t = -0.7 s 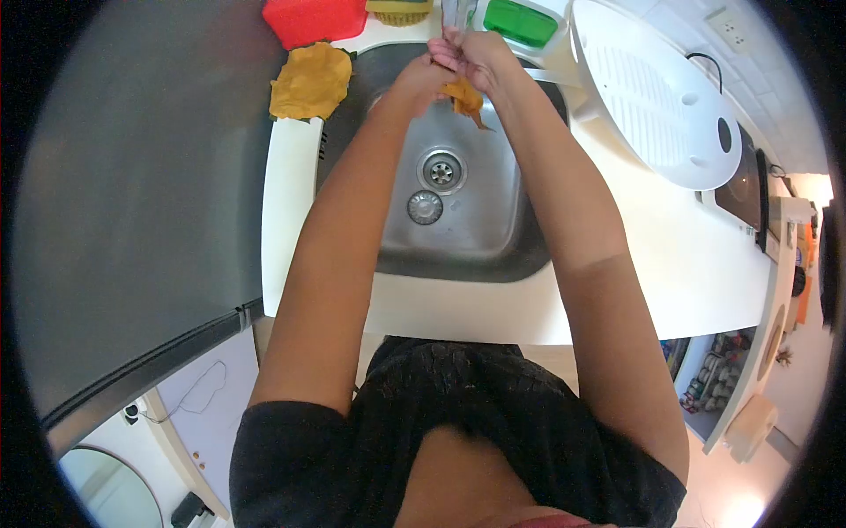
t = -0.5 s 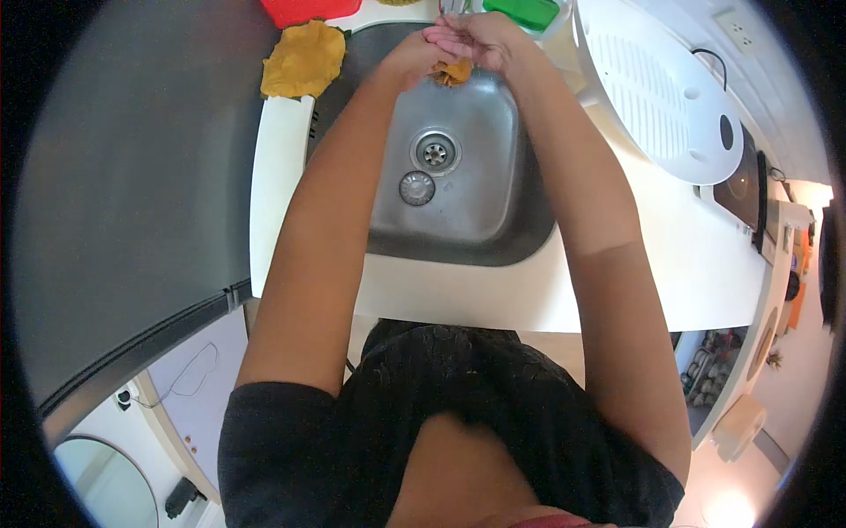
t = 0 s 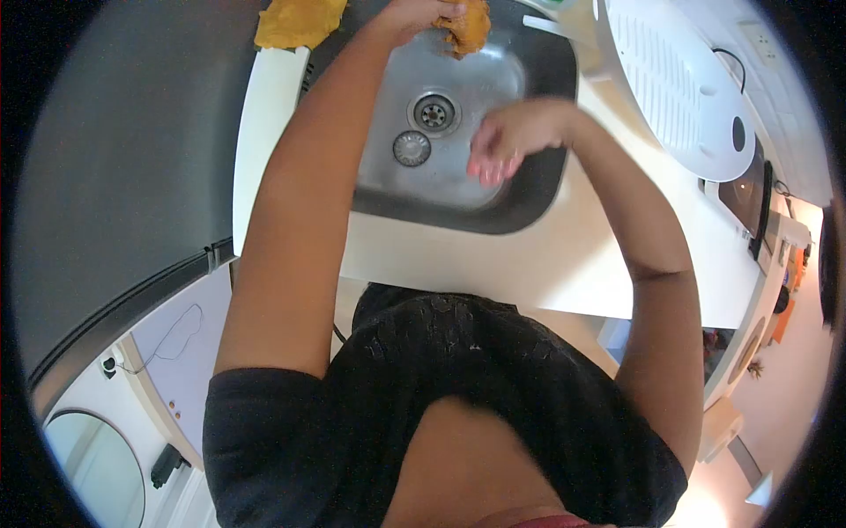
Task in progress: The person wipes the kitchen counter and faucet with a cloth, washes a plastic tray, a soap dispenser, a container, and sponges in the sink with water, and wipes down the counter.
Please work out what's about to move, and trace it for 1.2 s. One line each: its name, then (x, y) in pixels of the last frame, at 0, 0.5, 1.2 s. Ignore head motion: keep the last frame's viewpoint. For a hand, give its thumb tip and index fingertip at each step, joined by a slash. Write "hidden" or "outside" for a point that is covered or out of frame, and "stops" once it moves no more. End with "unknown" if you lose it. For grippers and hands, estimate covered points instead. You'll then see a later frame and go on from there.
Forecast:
small wet orange cloth: (467, 25) (443, 87) (305, 153)
left hand: (465, 9)/(473, 1) (439, 50)/(420, 46) (291, 54)/(308, 48)
right hand: (491, 169)/(478, 175) (437, 76)/(453, 53) (300, 159)/(299, 158)

